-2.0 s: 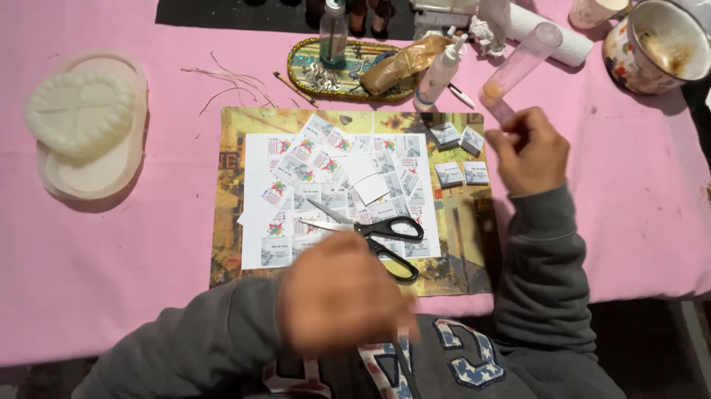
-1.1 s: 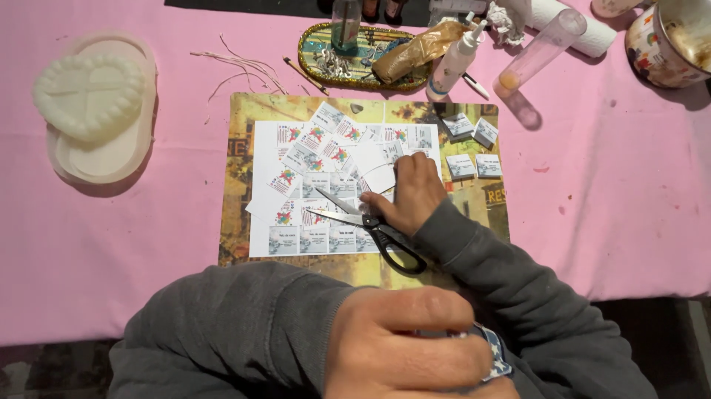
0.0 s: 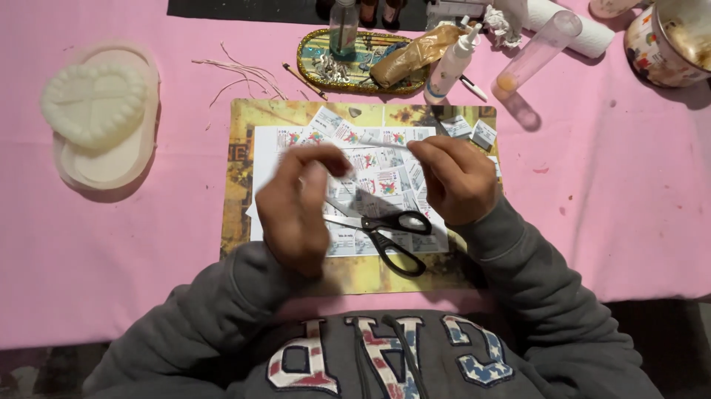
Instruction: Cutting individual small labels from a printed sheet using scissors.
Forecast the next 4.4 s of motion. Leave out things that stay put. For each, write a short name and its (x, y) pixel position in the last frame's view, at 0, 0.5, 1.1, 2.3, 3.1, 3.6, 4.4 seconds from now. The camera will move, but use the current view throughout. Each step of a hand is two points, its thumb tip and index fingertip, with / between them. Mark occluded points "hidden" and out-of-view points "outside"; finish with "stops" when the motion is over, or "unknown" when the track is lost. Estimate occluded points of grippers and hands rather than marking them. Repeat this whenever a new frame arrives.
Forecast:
black-handled scissors: (369, 224) (369, 224) (368, 236) (399, 200) stops
printed paper label with flower design: (375, 145) (386, 177) (341, 169) (343, 154) (351, 162) stops
left hand: (321, 172)/(339, 165) (346, 177)/(352, 164) (319, 168)/(312, 143) (324, 173)/(331, 172) (331, 181)/(337, 180) stops
right hand: (421, 153)/(415, 144) (429, 189)/(418, 185) (399, 265)/(391, 230) (410, 251)/(377, 210) (411, 245)/(379, 211) (408, 244)/(378, 211) (404, 241)/(383, 218)

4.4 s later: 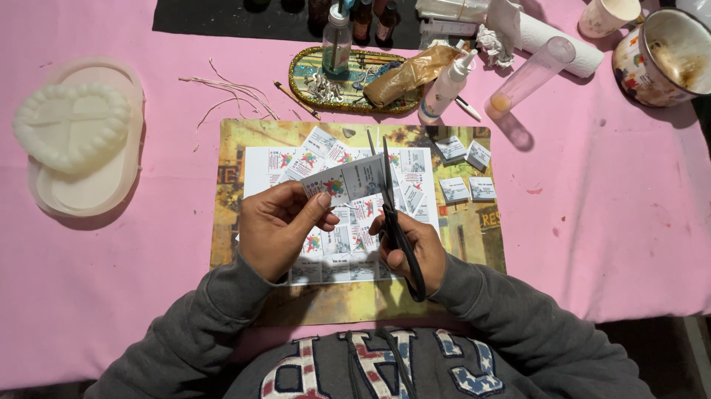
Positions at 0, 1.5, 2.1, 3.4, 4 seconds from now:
black-handled scissors: (391, 213) (391, 212) (439, 196) (377, 222) (377, 225)
printed paper label with flower design: (345, 182) (343, 181) (357, 210) (342, 183) (342, 185)
left hand: (324, 199)/(329, 200) (322, 198)/(327, 198) (336, 215)/(334, 187) (329, 199)/(331, 191) (330, 199)/(332, 190)
right hand: (397, 256)/(375, 232) (381, 248)/(377, 238) (394, 225)/(404, 200) (386, 271)/(365, 238) (385, 270)/(364, 239)

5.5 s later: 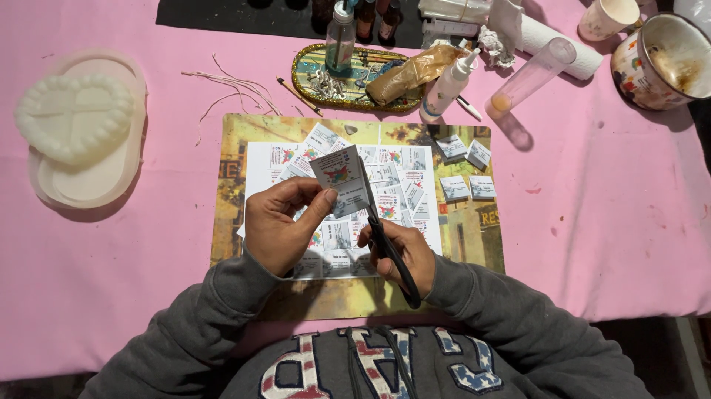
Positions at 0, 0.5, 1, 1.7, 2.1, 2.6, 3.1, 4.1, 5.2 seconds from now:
printed paper label with flower design: (342, 183) (338, 179) (335, 178) (340, 184) (343, 189) (346, 190) (348, 193) (353, 199) (332, 194)
left hand: (330, 196)/(331, 189) (327, 194)/(328, 186) (326, 195)/(325, 192) (329, 197)/(330, 197) (331, 202)/(334, 201) (334, 203)/(336, 203) (337, 206)/(340, 205) (341, 212)/(343, 210) (317, 192)/(321, 180)
right hand: (384, 268)/(363, 238) (378, 266)/(365, 241) (371, 263)/(370, 246) (368, 259)/(371, 248) (368, 262)/(372, 250) (367, 262)/(372, 253) (367, 261)/(371, 253) (365, 262)/(373, 259) (397, 262)/(369, 245)

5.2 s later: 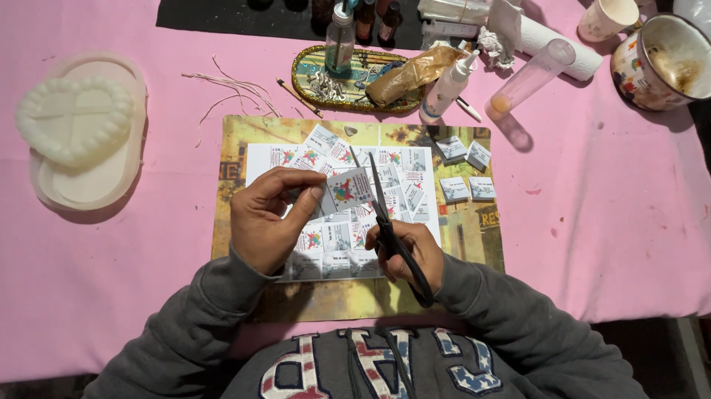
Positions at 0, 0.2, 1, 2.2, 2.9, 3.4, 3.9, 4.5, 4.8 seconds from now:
black-handled scissors: (383, 221) (382, 221) (381, 218) (382, 218) (381, 219) (383, 219) (383, 219) (425, 194) (431, 195)
printed paper label with flower design: (333, 194) (329, 191) (334, 195) (335, 196) (334, 196) (334, 196) (334, 196) (353, 224) (361, 205)
left hand: (317, 192)/(322, 179) (313, 190)/(318, 177) (320, 195)/(327, 182) (320, 196)/(326, 183) (319, 195)/(326, 182) (318, 197)/(325, 183) (319, 197)/(326, 183) (346, 215)/(348, 185) (358, 222)/(355, 196)
right hand: (398, 262)/(370, 245) (393, 263)/(369, 246) (392, 260)/(367, 245) (390, 260)/(366, 242) (386, 259)/(369, 241) (380, 259)/(373, 246) (374, 257)/(376, 248) (384, 229)/(396, 206) (382, 227)/(398, 211)

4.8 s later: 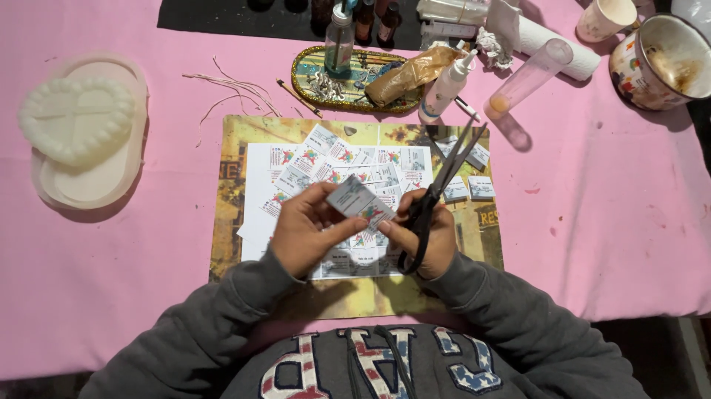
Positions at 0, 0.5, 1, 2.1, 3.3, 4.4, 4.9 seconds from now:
black-handled scissors: (432, 195) (382, 222) (373, 227) stops
printed paper label with flower design: (362, 205) (342, 181) (341, 180) (343, 180) (340, 180) (345, 186) (348, 191)
left hand: (359, 222)/(356, 196) (327, 192)/(328, 189) (327, 192)/(327, 188) (329, 195)/(329, 188) (327, 192)/(327, 190) (332, 198)/(333, 195) (335, 201)/(336, 199)
right hand: (382, 227)/(399, 212) (393, 263)/(363, 232) (380, 274)/(361, 247) (377, 268)/(362, 245) (361, 260)/(367, 249) (363, 262)/(371, 252) (367, 259)/(369, 250)

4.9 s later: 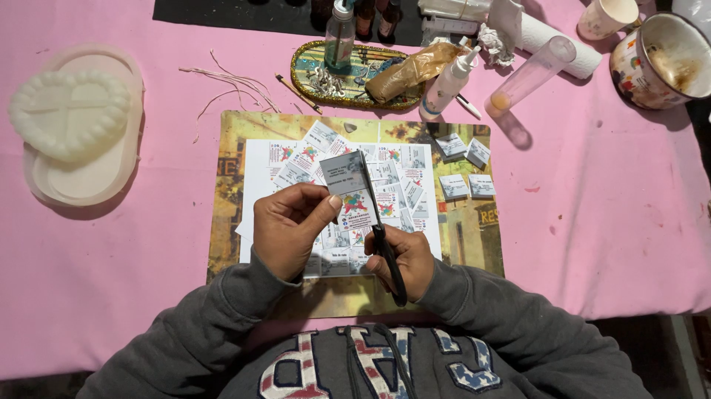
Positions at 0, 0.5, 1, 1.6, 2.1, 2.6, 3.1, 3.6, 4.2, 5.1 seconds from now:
black-handled scissors: (379, 228) (380, 230) (384, 230) (389, 216) (388, 246) (385, 254) stops
printed paper label with flower design: (349, 192) (353, 194) (357, 196) (352, 192) (353, 184) (385, 202) (379, 217) (375, 221) (374, 225) (372, 230)
left hand: (335, 202)/(337, 201) (339, 205)/(340, 204) (343, 207)/(343, 206) (338, 202)/(339, 202) (339, 197)/(329, 172) (371, 215)/(365, 191) (376, 236)/(371, 206) (371, 232)/(370, 215) (368, 233)/(370, 222) (364, 239)/(361, 236)
right hand: (367, 260)/(370, 251) (367, 260)/(368, 251) (369, 259)/(367, 246) (372, 246)/(373, 241) (408, 270)/(407, 225) (377, 232)/(389, 184) (380, 230)/(387, 204) (383, 227)/(382, 211) (383, 229)/(383, 220) (378, 236)/(381, 231)

